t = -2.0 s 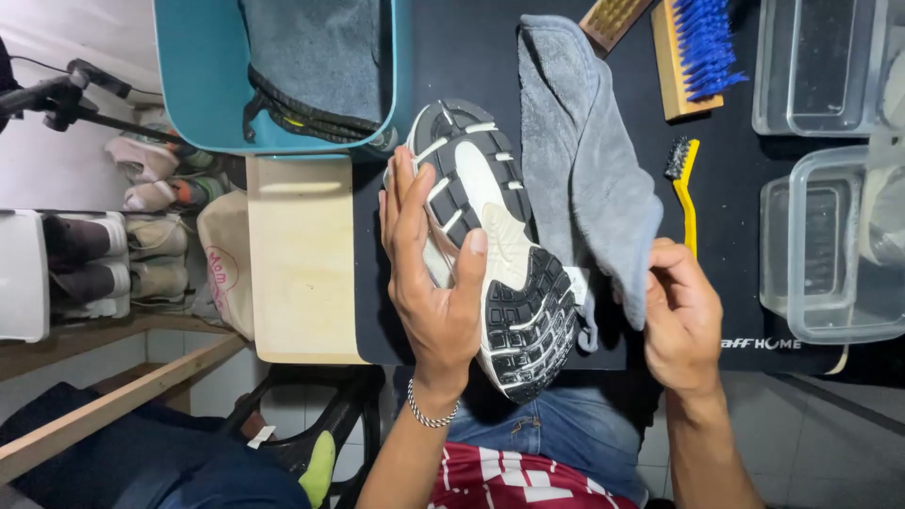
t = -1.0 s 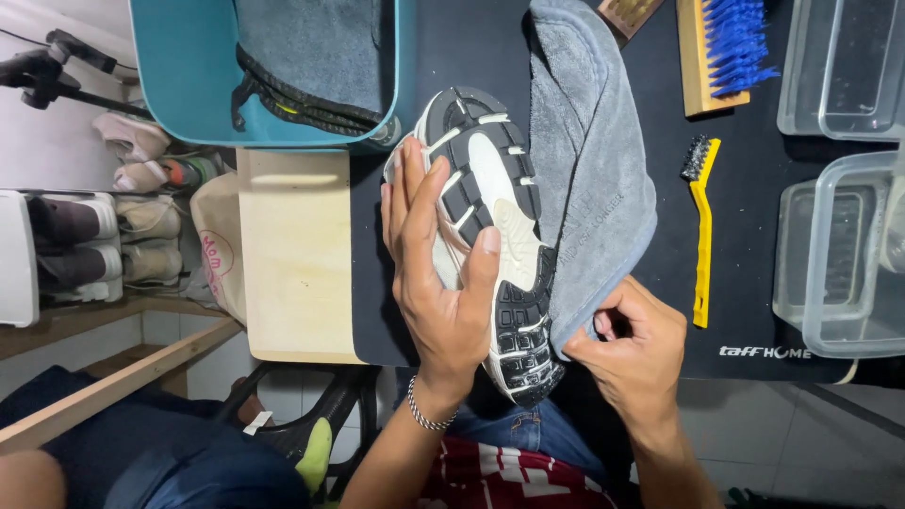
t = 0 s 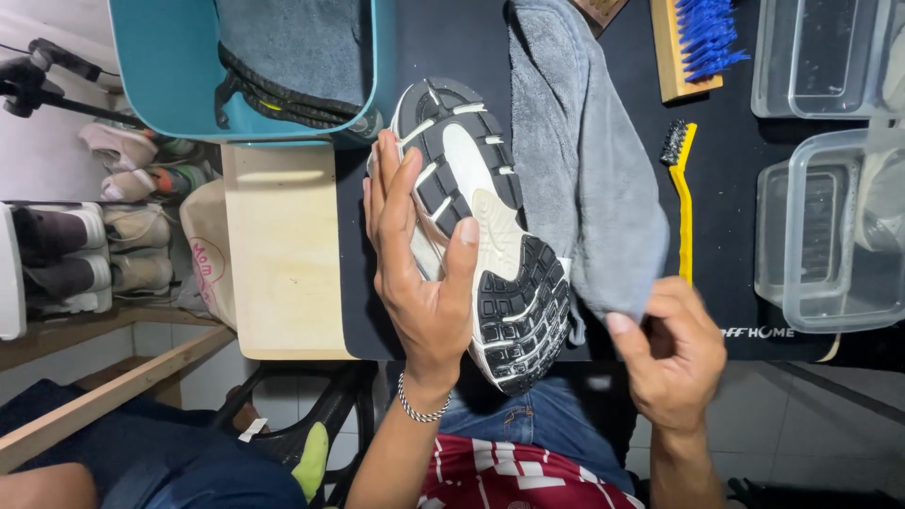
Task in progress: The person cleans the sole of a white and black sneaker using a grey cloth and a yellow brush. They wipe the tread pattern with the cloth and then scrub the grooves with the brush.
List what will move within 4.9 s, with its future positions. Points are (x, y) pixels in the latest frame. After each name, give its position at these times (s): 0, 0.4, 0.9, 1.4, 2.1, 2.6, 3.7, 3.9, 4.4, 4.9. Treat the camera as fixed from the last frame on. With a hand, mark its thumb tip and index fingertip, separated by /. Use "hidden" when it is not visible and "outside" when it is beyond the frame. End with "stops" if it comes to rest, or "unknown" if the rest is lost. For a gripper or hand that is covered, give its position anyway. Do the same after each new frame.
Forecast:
right hand: (615, 313)/(618, 304) (590, 315)/(589, 322) (589, 307)/(587, 318) (605, 267)/(614, 263) (579, 316)/(579, 306) (578, 315)/(576, 306) (662, 304)/(642, 295) (591, 326)/(565, 326) (549, 321)/(553, 325) (562, 284)/(555, 296)

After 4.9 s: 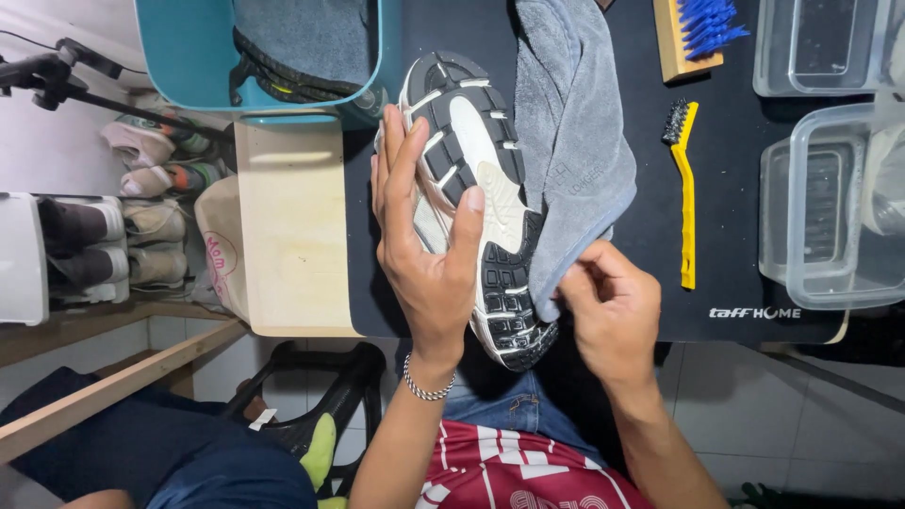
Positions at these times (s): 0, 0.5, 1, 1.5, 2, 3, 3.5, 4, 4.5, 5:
white and black sneaker: (492, 205) (510, 191) (520, 146) (515, 140) (511, 146) (514, 149) (507, 153) (502, 148) stops
grey cloth: (577, 146) (602, 151) (601, 147) (597, 144) (591, 153) (593, 157) (581, 166) (582, 161) (592, 155) (581, 155)
left hand: (470, 186)/(422, 129) (520, 242)/(443, 154) (510, 205)/(461, 134) (508, 207)/(469, 143) (506, 212)/(481, 156) (508, 213)/(512, 180) (502, 217)/(510, 188) (496, 216)/(514, 195) (497, 218)/(513, 193) (453, 216)/(514, 200)
right hand: (560, 259)/(554, 271) (662, 285)/(665, 279) (581, 298)/(576, 289) (569, 272)/(564, 279) (552, 280)/(553, 276) (553, 270)/(560, 277) (543, 304)/(538, 314) (540, 301)/(558, 309) (567, 259)/(563, 245) (504, 280)/(517, 277)

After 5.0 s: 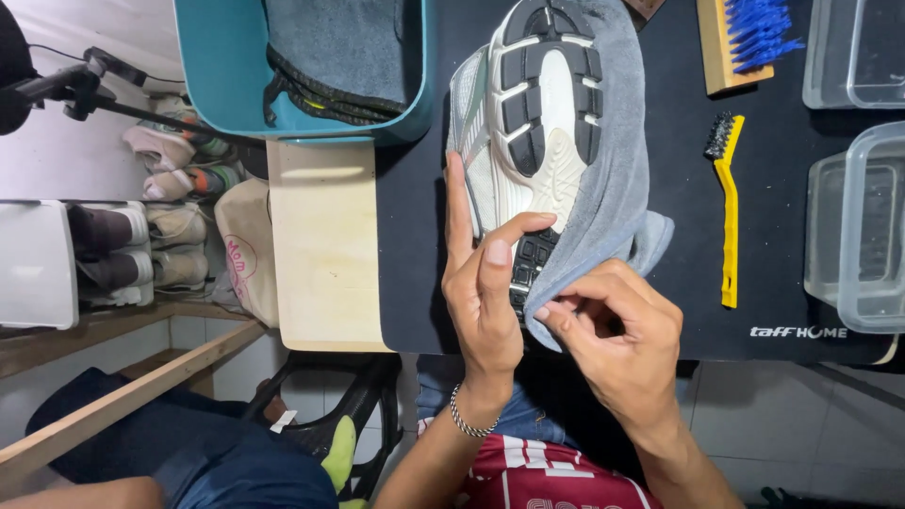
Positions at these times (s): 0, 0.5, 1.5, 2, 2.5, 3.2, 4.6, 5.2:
right hand: (536, 302)/(551, 300) (544, 284)/(556, 282) (560, 287)/(575, 269) (586, 307)/(596, 312) (550, 324)/(561, 327) (561, 321)/(569, 328) (570, 316)/(582, 320) (583, 311)/(603, 310)

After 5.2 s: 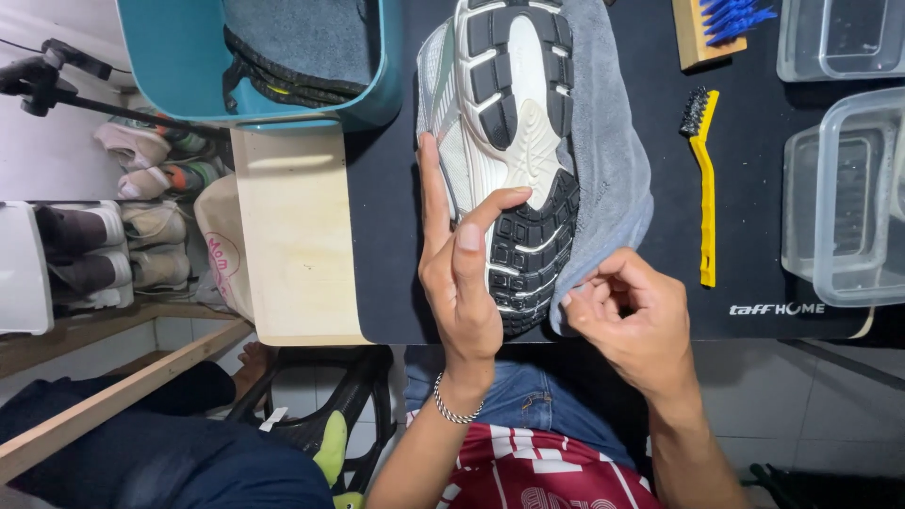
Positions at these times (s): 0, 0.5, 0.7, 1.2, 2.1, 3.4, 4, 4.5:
left hand: (465, 229)/(527, 197) (481, 228)/(532, 201) (472, 229)/(529, 199) (471, 226)/(528, 196) (518, 218)/(531, 197) (488, 223)/(528, 193) stops
right hand: (565, 296)/(584, 294) (573, 280)/(579, 285) (597, 281)/(614, 277) (583, 322)/(582, 320) (568, 284)/(599, 301) (545, 319)/(557, 305) (569, 345)/(598, 328) (544, 304)/(562, 287)

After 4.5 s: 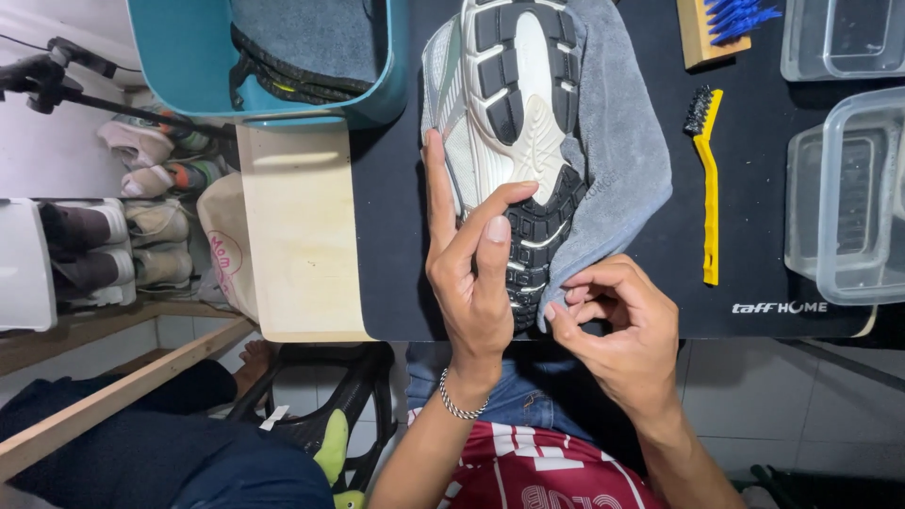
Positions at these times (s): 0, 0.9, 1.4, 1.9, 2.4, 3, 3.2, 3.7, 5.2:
grey cloth: (619, 156) (623, 160) (622, 157) (622, 157) (627, 148) (625, 141) (621, 153) (594, 154) (624, 146)
left hand: (491, 221)/(533, 192) (482, 225)/(534, 187) (479, 221)/(535, 196) (482, 226)/(534, 196) (482, 228)/(533, 193) (467, 229)/(530, 187) (446, 254)/(532, 188) (429, 245)/(528, 195) (443, 251)/(528, 191)
right hand: (547, 303)/(565, 285) (572, 313)/(583, 306) (547, 314)/(569, 302) (553, 305)/(562, 307) (575, 297)/(597, 286) (578, 288)/(584, 288) (591, 321)/(611, 307) (506, 297)/(513, 294) (631, 265)/(642, 258)

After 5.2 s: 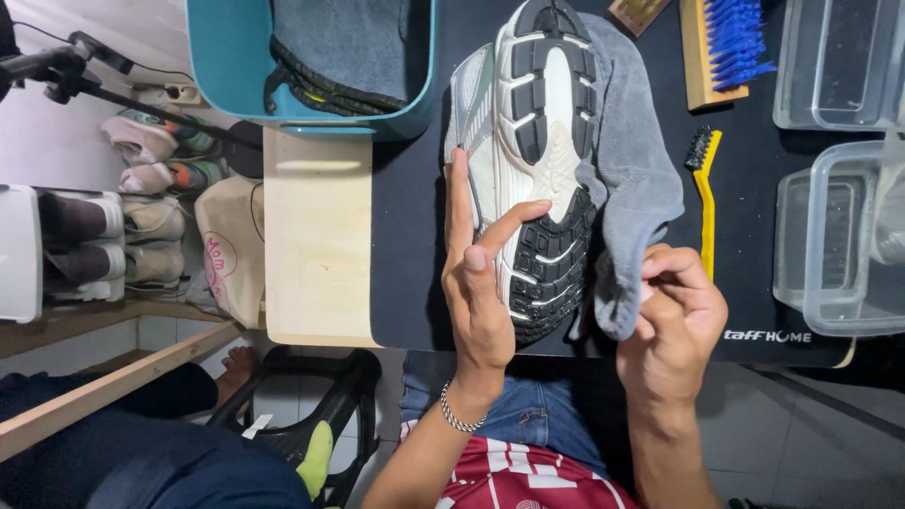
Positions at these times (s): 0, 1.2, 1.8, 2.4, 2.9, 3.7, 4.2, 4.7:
left hand: (472, 254)/(546, 206) (484, 245)/(548, 207) (488, 242)/(549, 207) stops
right hand: (633, 284)/(644, 277) (549, 291)/(560, 274) (547, 279)/(557, 267) (660, 275)/(668, 271) (559, 272)/(562, 260) (588, 255)/(593, 252) (550, 262)/(554, 252) (538, 293)/(542, 281)

